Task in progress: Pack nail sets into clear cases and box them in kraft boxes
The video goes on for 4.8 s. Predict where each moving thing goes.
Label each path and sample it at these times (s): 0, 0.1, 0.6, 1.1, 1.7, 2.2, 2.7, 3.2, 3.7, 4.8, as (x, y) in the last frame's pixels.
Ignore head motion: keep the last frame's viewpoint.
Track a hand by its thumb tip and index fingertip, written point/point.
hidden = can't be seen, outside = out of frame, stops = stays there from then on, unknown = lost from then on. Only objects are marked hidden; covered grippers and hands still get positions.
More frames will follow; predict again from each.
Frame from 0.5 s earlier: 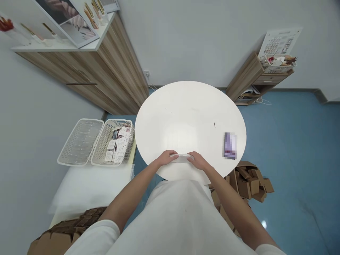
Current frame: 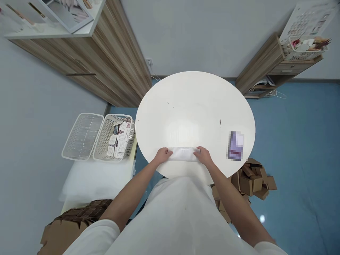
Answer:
nail case in white bubble wrap: (183, 154) (183, 154) (183, 156) (183, 170) (181, 159) (184, 159) (186, 159) (186, 161) (178, 161) (180, 162)
left hand: (172, 152)/(167, 156) (171, 153)/(168, 156) (180, 164)/(183, 154) (180, 175)/(180, 167) (170, 157)/(167, 161) (169, 158)/(169, 150) (181, 169)/(186, 160) (181, 170)/(186, 161) (171, 167)/(167, 157) (178, 169)/(178, 170)
right hand: (196, 153)/(195, 151) (197, 153)/(197, 148) (188, 164)/(184, 156) (188, 176)/(187, 170) (196, 159)/(196, 159) (198, 160)/(202, 152) (193, 161)/(195, 155) (196, 162)/(197, 159) (187, 167)/(186, 160) (182, 171)/(179, 163)

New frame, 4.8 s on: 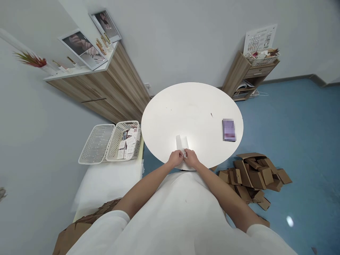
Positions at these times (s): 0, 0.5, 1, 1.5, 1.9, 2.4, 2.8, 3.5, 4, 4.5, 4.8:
nail case in white bubble wrap: (183, 152) (182, 154) (184, 152) (184, 154) (183, 150) (185, 149) (186, 147) (167, 139) (153, 132) stops
left hand: (182, 157)/(182, 158) (182, 161)/(183, 155) (186, 159)/(185, 151) (184, 160)/(185, 155) (185, 155)/(182, 149) (181, 154)/(179, 151) (179, 151)/(175, 151) (165, 146)/(162, 143) (151, 138)/(148, 135) (152, 140)/(146, 136) (152, 151)/(145, 148)
right hand: (186, 159)/(183, 153) (186, 154)/(184, 152) (188, 165)/(183, 151) (187, 164)/(185, 158) (186, 151)/(187, 152) (192, 144)/(193, 138) (192, 158)/(191, 150) (170, 147)/(172, 142) (155, 138)/(157, 133) (154, 139)/(157, 133) (162, 147)/(164, 140)

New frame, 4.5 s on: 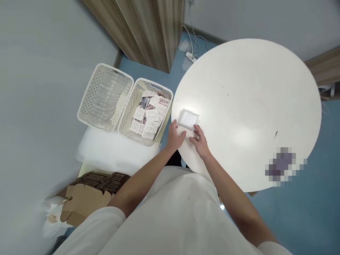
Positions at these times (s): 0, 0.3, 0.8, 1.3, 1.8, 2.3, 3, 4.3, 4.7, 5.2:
kraft cardboard mailer box: (85, 203) (85, 203) (85, 203) (85, 203) (85, 203) (97, 217) (96, 219) (186, 183) (223, 167) (226, 158)
left hand: (185, 132)/(177, 120) (182, 150)/(172, 139) (178, 189)/(170, 175) (123, 240)/(117, 222) (129, 227)/(120, 215) (117, 231)/(122, 227) (114, 247)/(118, 238) (160, 211)/(158, 198) (205, 177)/(205, 168) (207, 163)/(206, 150)
right hand: (190, 138)/(195, 126) (198, 157)/(201, 142) (195, 192)/(190, 175) (149, 220)/(146, 205) (128, 218)/(124, 206) (124, 232)/(117, 226) (109, 235)/(107, 216) (230, 205)/(218, 195) (254, 188)/(248, 177) (243, 182)/(247, 172)

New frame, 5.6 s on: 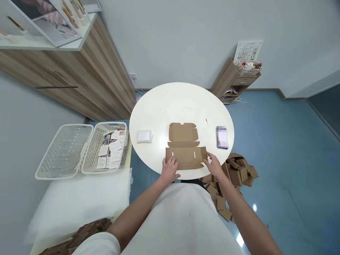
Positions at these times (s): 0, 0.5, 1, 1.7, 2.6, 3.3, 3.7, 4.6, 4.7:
kraft cardboard mailer box: (185, 149) (185, 146) (184, 143) (179, 150) (176, 154) (176, 154) (175, 155) (178, 153) (179, 153)
left hand: (180, 176)/(180, 163) (175, 168)/(179, 155) (177, 162)/(178, 143) (172, 168)/(175, 147) (167, 163)/(163, 157) (164, 163)/(163, 160) (163, 164)/(162, 160) (172, 173)/(167, 150) (173, 173)/(167, 150)
right hand: (205, 160)/(207, 152) (197, 137)/(198, 134) (196, 135)/(193, 134) (185, 169)/(183, 148) (183, 171)/(182, 153) (180, 175)/(182, 153) (180, 176)/(181, 153) (196, 163)/(202, 154) (197, 162)/(201, 155)

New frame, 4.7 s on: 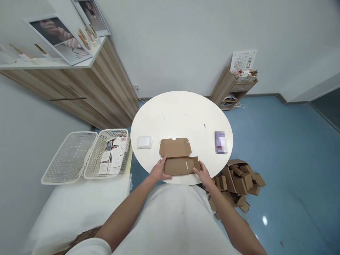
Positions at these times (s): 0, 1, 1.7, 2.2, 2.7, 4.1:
kraft cardboard mailer box: (178, 158) (176, 159) (178, 162) (179, 162) (181, 159) (187, 142)
left hand: (171, 178)/(166, 156) (173, 181)/(168, 157) (174, 187)/(168, 160) (175, 183)/(165, 162) (172, 173)/(169, 169) (147, 158)/(143, 155)
right hand: (195, 167)/(200, 161) (186, 168)/(187, 159) (190, 170)/(191, 172) (190, 174)/(195, 168) (190, 176)/(189, 165) (176, 155)/(174, 155)

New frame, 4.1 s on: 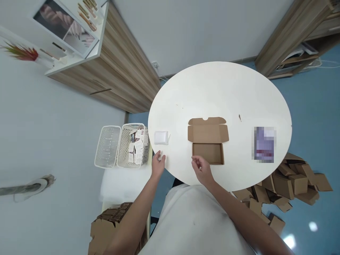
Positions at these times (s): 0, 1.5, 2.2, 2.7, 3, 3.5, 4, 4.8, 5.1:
nail case in white bubble wrap: (161, 137) (200, 145) (206, 152) (206, 155) (206, 155) (206, 155) (206, 155) hidden hidden
kraft cardboard mailer box: (207, 143) (207, 143) (207, 143) (207, 143) (208, 146) (209, 149) (207, 155) (207, 161) (206, 161)
left hand: (164, 155)/(160, 151) (195, 152)/(191, 142) (200, 164)/(202, 162) (194, 150)/(189, 142) (186, 139)/(188, 138) (185, 140)/(195, 138) (180, 144)/(192, 144) (204, 172)/(201, 161) (202, 171)/(197, 157)
right hand: (193, 162)/(191, 159) (201, 158)/(208, 146) (207, 168)/(208, 155) (227, 156)/(229, 146) (239, 140)/(231, 140) (236, 140)/(221, 138) (240, 145)/(221, 144) (215, 177)/(215, 162) (215, 181)/(216, 161)

